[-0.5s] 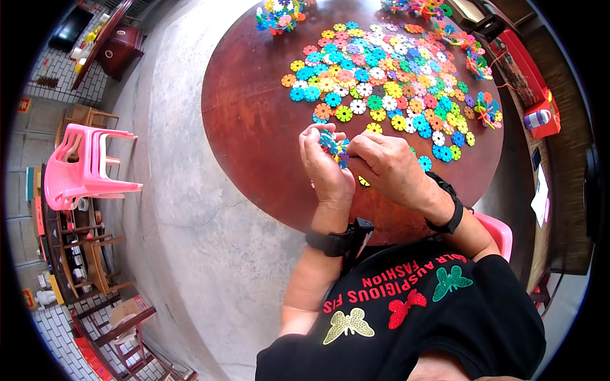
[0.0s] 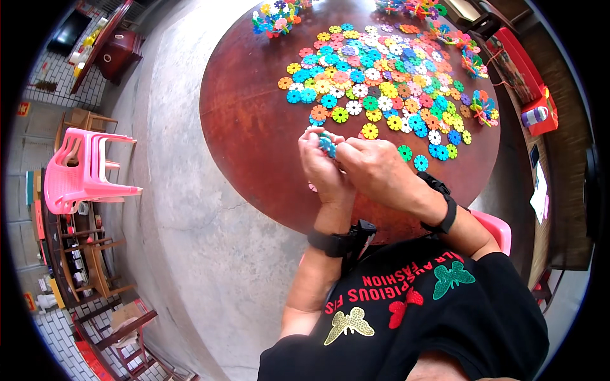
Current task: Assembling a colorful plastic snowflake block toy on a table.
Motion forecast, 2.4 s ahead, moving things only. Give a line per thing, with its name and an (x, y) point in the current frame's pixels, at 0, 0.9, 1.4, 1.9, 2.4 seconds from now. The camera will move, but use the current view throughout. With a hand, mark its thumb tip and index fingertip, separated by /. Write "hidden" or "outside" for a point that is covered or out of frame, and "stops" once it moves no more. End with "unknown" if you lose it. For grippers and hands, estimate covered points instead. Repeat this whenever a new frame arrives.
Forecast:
multicolored snowflake block assembly: (328, 146) (324, 153) (315, 146) (321, 145) (326, 138)
left hand: (307, 136)/(318, 130) (284, 128)/(318, 112) (283, 130)/(311, 120) (291, 128)/(317, 118) (290, 125)/(321, 116)
right hand: (346, 164)/(349, 159) (446, 134)/(446, 121) (438, 133)/(438, 121) (417, 127)/(418, 114) (420, 130)/(421, 118)

